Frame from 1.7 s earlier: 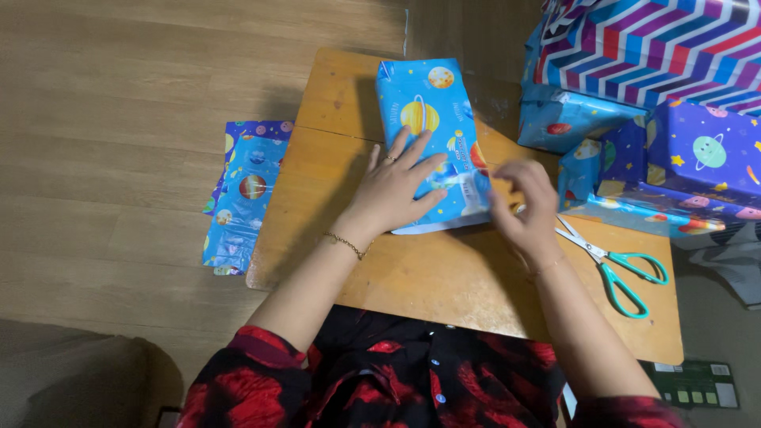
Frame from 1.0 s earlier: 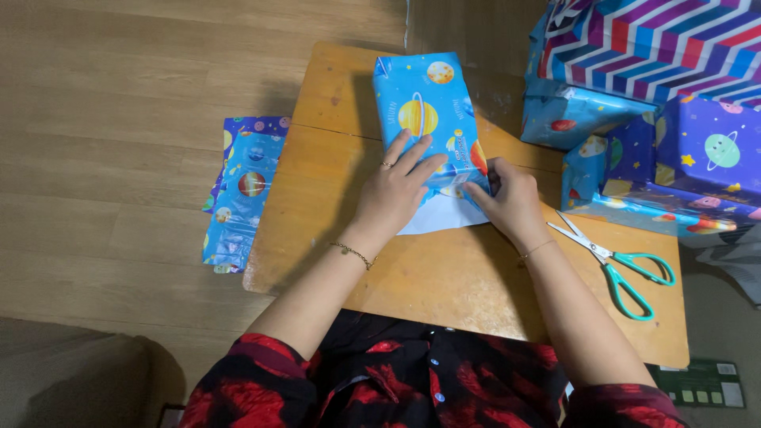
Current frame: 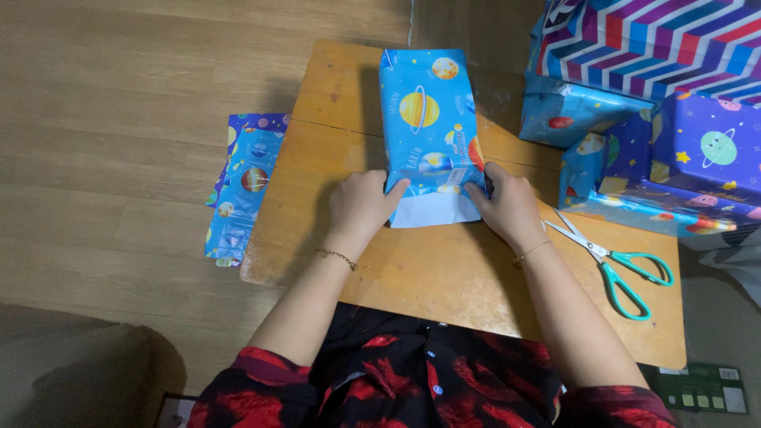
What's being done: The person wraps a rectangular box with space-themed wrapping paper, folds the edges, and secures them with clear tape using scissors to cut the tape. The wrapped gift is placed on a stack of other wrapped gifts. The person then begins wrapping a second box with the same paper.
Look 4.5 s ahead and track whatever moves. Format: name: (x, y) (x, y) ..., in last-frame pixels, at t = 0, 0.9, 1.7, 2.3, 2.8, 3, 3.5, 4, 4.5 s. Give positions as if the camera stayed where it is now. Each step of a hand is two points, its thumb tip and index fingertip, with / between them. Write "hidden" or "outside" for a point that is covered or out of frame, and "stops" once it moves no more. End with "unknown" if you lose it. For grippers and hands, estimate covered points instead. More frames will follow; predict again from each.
box in blue planet wrapping paper: (429, 126) (425, 125) (418, 125) (418, 123) (415, 121) (417, 122) (418, 122) (413, 123) (411, 127)
left hand: (405, 185)/(382, 194) (440, 202)/(455, 184) (442, 202)/(443, 193) (436, 199)/(432, 193) (449, 193)/(460, 157) (450, 183)/(460, 156) (448, 188)/(460, 158) (442, 184)/(449, 166) (435, 194)/(443, 175)
right hand: (465, 187)/(484, 185) (450, 207)/(456, 194) (450, 206)/(450, 201) (453, 209)/(458, 204) (453, 188)/(458, 185) (454, 184)/(464, 182) (452, 184)/(469, 182) (492, 164)/(506, 158) (470, 175)/(484, 168)

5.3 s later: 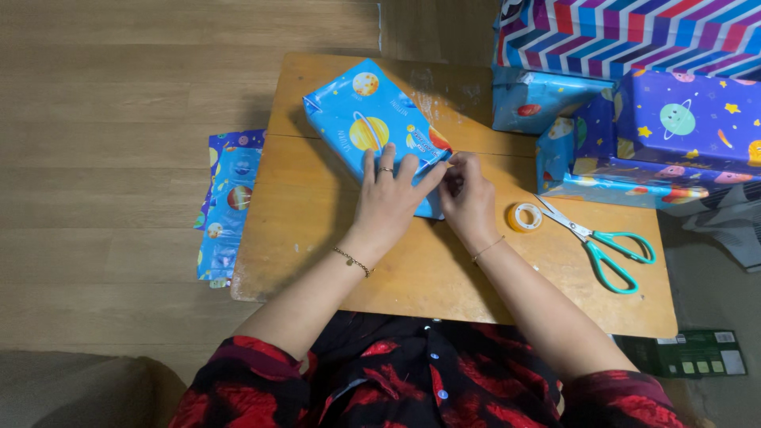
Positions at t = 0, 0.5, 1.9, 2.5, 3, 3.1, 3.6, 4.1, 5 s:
box in blue planet wrapping paper: (377, 128) (374, 123) (374, 111) (371, 93) (370, 91) (374, 91) (379, 96) (386, 100) (385, 102)
left hand: (414, 186)/(437, 164) (390, 183)/(409, 171) (397, 220)/(390, 193) (385, 196)/(384, 167) (384, 192)/(385, 172) (384, 190)/(383, 169) (386, 173)/(378, 164) (388, 172)/(379, 164) (390, 164)/(384, 158)
right hand: (440, 179)/(454, 162) (441, 191)/(431, 176) (415, 207)/(407, 177) (409, 187)/(396, 154) (410, 178)/(396, 165) (412, 172)/(404, 166) (413, 164)/(407, 158) (410, 166)/(407, 161) (404, 160)/(406, 156)

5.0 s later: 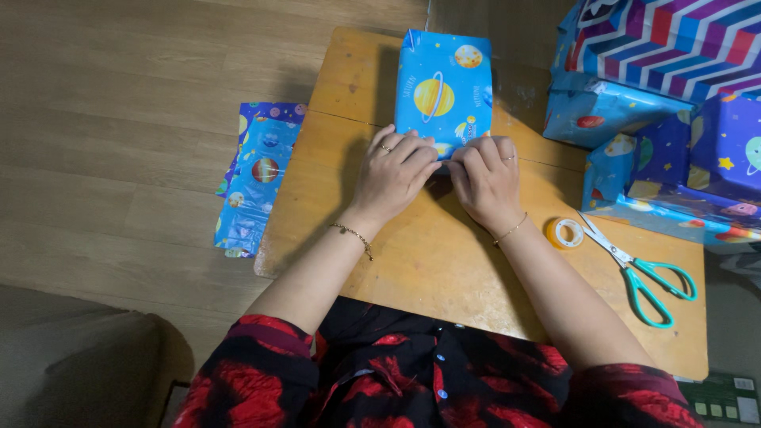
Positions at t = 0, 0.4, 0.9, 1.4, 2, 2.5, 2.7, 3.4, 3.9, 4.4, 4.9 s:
small roll of clear tape with yellow core: (565, 233) (565, 233) (565, 233) (565, 233) (565, 233) (565, 233) (565, 233) (544, 231) (531, 230) (473, 195) (466, 203)
left hand: (437, 163)/(432, 156) (439, 157)/(433, 144) (441, 155)/(434, 155) (440, 151)/(436, 150) (435, 159)/(437, 152) (411, 154)/(418, 137) (412, 158)/(421, 144) (437, 182)/(447, 159) (445, 183)/(452, 159) (457, 204)/(460, 181) (455, 211)/(460, 197)
right hand: (451, 161)/(456, 158) (451, 163)/(458, 160) (453, 159)/(455, 155) (451, 155)/(461, 152) (452, 156)/(453, 150) (450, 159)/(450, 150) (452, 160)/(451, 151) (505, 177)/(516, 153) (535, 250)/(539, 231) (490, 209)/(487, 184) (475, 223)/(476, 193)

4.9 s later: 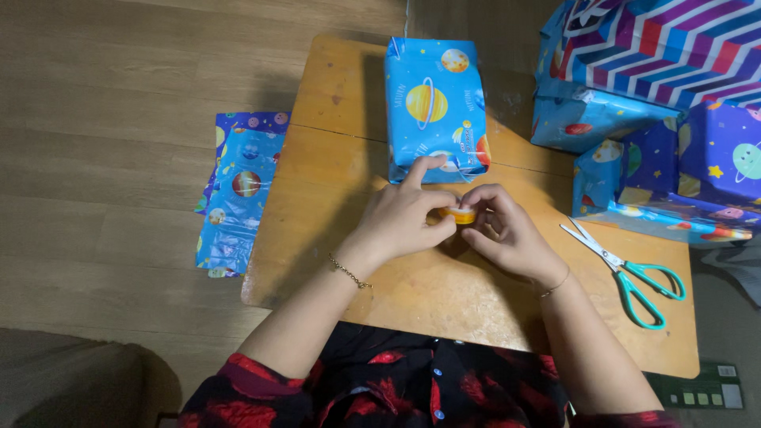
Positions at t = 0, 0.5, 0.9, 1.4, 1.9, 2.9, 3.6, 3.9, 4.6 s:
small roll of clear tape with yellow core: (459, 215) (460, 214) (451, 218) (455, 214) (450, 216) (449, 235) (447, 237) (449, 223) (442, 230)
left hand: (448, 224)/(452, 209) (441, 224)/(453, 212) (443, 224)/(447, 216) (444, 228)/(445, 216) (437, 220)/(444, 213) (448, 235)/(433, 233) (444, 234)/(433, 231) (446, 232)/(445, 222) (439, 237)/(437, 238)
right hand: (468, 234)/(469, 204) (471, 221)/(468, 203) (464, 224)/(465, 208) (466, 221)/(465, 204) (460, 225)/(462, 208) (455, 237)/(459, 227) (453, 238)/(461, 234) (457, 233)/(461, 217) (453, 237)/(453, 219)

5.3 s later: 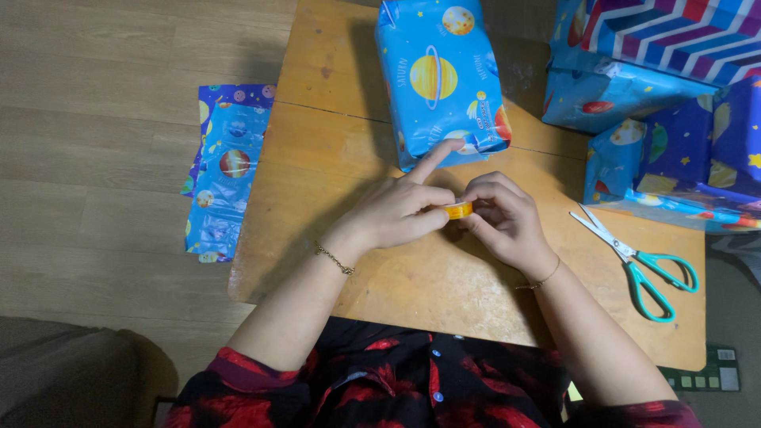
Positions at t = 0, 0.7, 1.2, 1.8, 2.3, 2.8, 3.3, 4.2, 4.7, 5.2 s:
small roll of clear tape with yellow core: (455, 210) (440, 217) (445, 216) (445, 214) (453, 208) (448, 193) (457, 193) (457, 209) (474, 197) (467, 194)
left hand: (442, 217)/(440, 219) (441, 229)/(428, 226) (435, 225)/(419, 232) (440, 222)/(424, 228) (444, 222)/(437, 219) (459, 219)/(438, 208) (465, 224)/(451, 202) (461, 229)/(465, 199) (458, 217)/(478, 188) (456, 211)/(478, 178)
right hand: (464, 217)/(463, 201) (457, 218)/(451, 202) (453, 220)/(452, 204) (454, 217)/(454, 202) (461, 208)/(459, 192) (473, 198)/(474, 191) (492, 208)/(490, 210) (473, 204)/(481, 201) (473, 208)/(502, 170) (469, 213)/(494, 183)

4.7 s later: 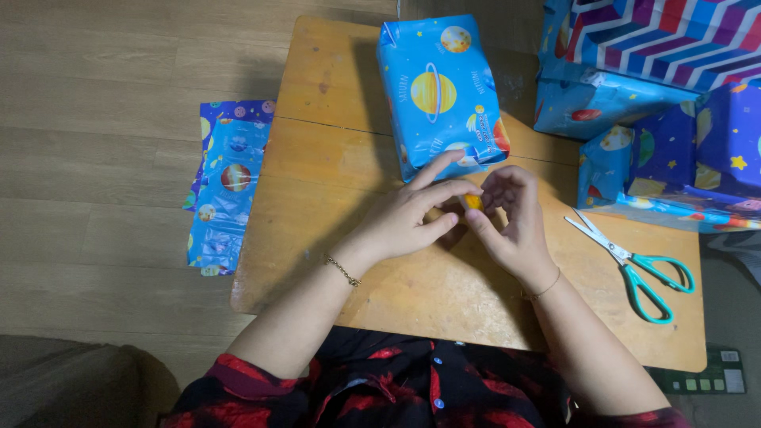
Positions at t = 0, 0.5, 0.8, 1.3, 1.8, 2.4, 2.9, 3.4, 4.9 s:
small roll of clear tape with yellow core: (470, 202) (463, 200) (455, 213) (449, 217) (439, 209) (440, 209) (446, 215) (446, 226) (448, 236)
teal-handled scissors: (630, 260) (630, 260) (630, 260) (630, 260) (630, 260) (623, 256) (551, 253) (507, 238) (551, 243)
left hand: (454, 222)/(473, 193) (453, 216)/(473, 183) (455, 199)/(463, 195) (454, 193)/(464, 189) (449, 219)/(465, 187) (451, 221)/(463, 179) (459, 232)/(468, 188) (454, 236)/(467, 195) (459, 258)/(494, 187)
right hand: (469, 213)/(496, 175) (465, 218)/(489, 188) (458, 231)/(480, 198) (457, 224)/(475, 199) (532, 252)/(534, 230) (659, 282)/(648, 251) (545, 301)/(550, 238) (513, 274)/(507, 225) (504, 197)/(509, 192)

